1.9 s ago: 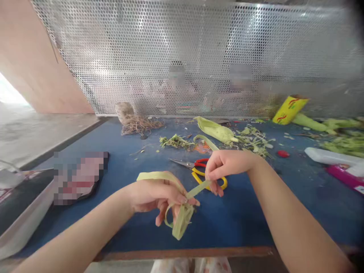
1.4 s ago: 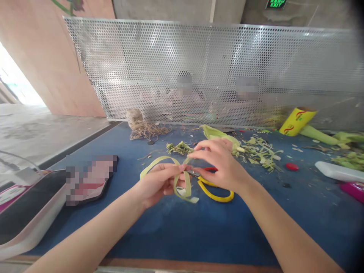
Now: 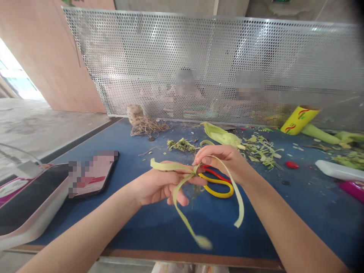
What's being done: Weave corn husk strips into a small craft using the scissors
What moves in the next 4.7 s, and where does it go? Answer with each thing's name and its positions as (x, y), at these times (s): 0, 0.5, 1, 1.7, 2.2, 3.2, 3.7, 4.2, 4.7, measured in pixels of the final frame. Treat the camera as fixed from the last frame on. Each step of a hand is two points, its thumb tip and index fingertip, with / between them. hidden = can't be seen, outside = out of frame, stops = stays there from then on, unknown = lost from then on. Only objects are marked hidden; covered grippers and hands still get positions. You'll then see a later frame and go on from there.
knotted bunch of green corn husk strips: (194, 171) (184, 156) (185, 158) (194, 153) (191, 157) (181, 162) (180, 164) (186, 160) (188, 162)
left hand: (185, 184)/(200, 174) (178, 146)/(185, 167) (182, 156)/(181, 167) (190, 159)/(192, 157) (187, 157)/(190, 157) (181, 156)/(187, 158) (183, 158)/(187, 159) (186, 159)/(188, 157) (188, 166)/(191, 160)
right hand: (202, 161)/(198, 166) (196, 163)/(191, 162) (192, 159)/(193, 157) (199, 152)/(196, 152) (193, 153)/(192, 154) (193, 167)/(183, 157) (189, 177)/(183, 178) (189, 160)/(191, 164) (192, 157)/(195, 163)

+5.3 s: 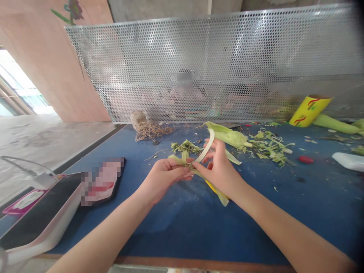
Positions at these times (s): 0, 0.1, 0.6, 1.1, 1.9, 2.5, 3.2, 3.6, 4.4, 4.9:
knotted bunch of green corn husk strips: (190, 164) (190, 165) (193, 172) (196, 175) (199, 177) (197, 173) (198, 171) (195, 175) (199, 179) (193, 178)
left hand: (194, 169)/(195, 162) (192, 169)/(194, 162) (196, 178)/(199, 172) (199, 189)/(204, 190) (199, 185)/(205, 182) (200, 179)/(205, 179) (199, 175)/(205, 176) (198, 179)/(202, 177) (201, 183)/(205, 183) (207, 187)/(209, 184)
right hand: (196, 163)/(206, 142) (201, 162)/(202, 138) (202, 170)/(201, 172) (198, 173)/(200, 171) (201, 174)/(205, 179) (200, 173)/(201, 175) (199, 167)/(203, 167) (201, 172)/(203, 168) (203, 184)/(201, 186) (195, 178)/(204, 179)

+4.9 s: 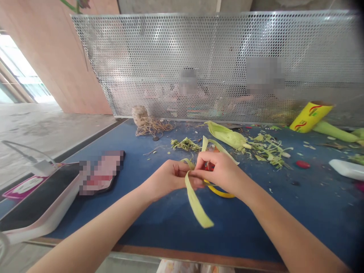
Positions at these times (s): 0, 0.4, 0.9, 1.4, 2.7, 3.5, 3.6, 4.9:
knotted bunch of green corn husk strips: (191, 174) (193, 167) (199, 179) (201, 185) (195, 173) (195, 176) (195, 176) (194, 171)
left hand: (204, 184)/(206, 181) (199, 165)/(203, 174) (203, 175)/(208, 189) (208, 185)/(211, 197) (198, 169)/(203, 180) (200, 184)/(205, 186) (201, 188)/(203, 188) (201, 175)/(206, 181)
right hand: (192, 174)/(201, 176) (192, 169)/(199, 166) (198, 155)/(198, 170) (201, 152)/(202, 151) (207, 172)/(190, 168) (199, 174)/(192, 179) (198, 177)/(192, 183) (196, 171)/(196, 167)

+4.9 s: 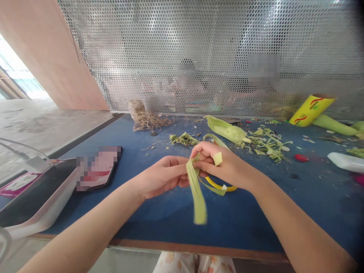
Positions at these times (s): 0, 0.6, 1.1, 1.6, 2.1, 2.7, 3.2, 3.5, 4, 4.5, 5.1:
knotted bunch of green corn husk strips: (193, 165) (194, 169) (193, 165) (194, 166) (191, 163) (188, 160) (187, 159) (187, 159) (190, 164) (190, 167) (189, 164)
left hand: (200, 170)/(205, 175) (196, 159)/(201, 177) (198, 158)/(200, 172) (200, 162)/(198, 178) (193, 156)/(195, 171) (191, 154)/(193, 166) (187, 156)/(192, 162) (189, 153)/(188, 169) (192, 156)/(196, 175) (194, 158)/(195, 176) (194, 157)/(193, 174)
right hand: (195, 165)/(195, 162) (192, 173)/(197, 169) (198, 164)/(197, 162) (201, 159)/(203, 163) (196, 184)/(203, 174) (203, 167)/(202, 176) (202, 164)/(198, 172) (197, 164)/(202, 179) (202, 164)/(202, 170) (194, 166)/(195, 167) (200, 169)/(194, 175)

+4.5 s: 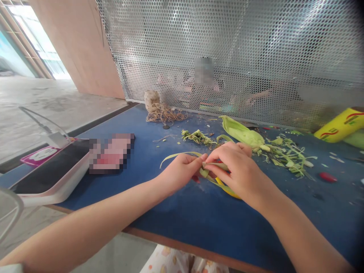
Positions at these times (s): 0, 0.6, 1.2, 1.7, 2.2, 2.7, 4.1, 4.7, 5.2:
knotted bunch of green corn husk strips: (205, 166) (204, 163) (202, 166) (216, 162) (217, 162) (215, 157) (205, 155) (209, 148) (205, 144)
left hand: (211, 157)/(209, 176) (210, 156)/(207, 173) (213, 163)/(212, 178) (221, 177)/(234, 172) (216, 173)/(233, 167) (219, 168)/(222, 160) (210, 148)/(214, 152) (208, 149)/(208, 146) (209, 146)/(207, 141)
right hand: (209, 165)/(212, 167) (216, 170)/(208, 175) (215, 171)/(207, 179) (219, 165)/(220, 141) (233, 153)/(215, 152) (211, 170)/(206, 152) (204, 165)/(203, 160) (221, 148)/(216, 151) (226, 146)/(222, 147)

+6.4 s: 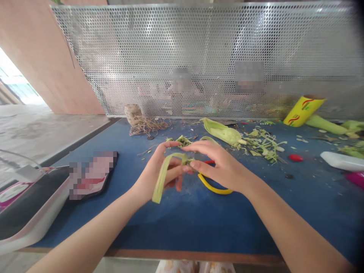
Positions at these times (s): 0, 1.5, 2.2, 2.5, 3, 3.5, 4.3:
knotted bunch of green corn husk strips: (186, 160) (187, 166) (198, 152) (197, 148) (190, 164) (189, 167) (190, 174)
left hand: (191, 165)/(181, 145) (190, 159)/(183, 168) (189, 165)/(183, 152) (186, 168)/(184, 156) (192, 167)/(193, 166) (191, 169)/(190, 172) (193, 175)/(191, 180)
right hand: (190, 167)/(184, 152) (185, 174)/(185, 164) (194, 156)/(196, 157) (196, 151)/(195, 150) (195, 169)/(186, 177) (197, 168)/(197, 173) (204, 168)/(208, 173)

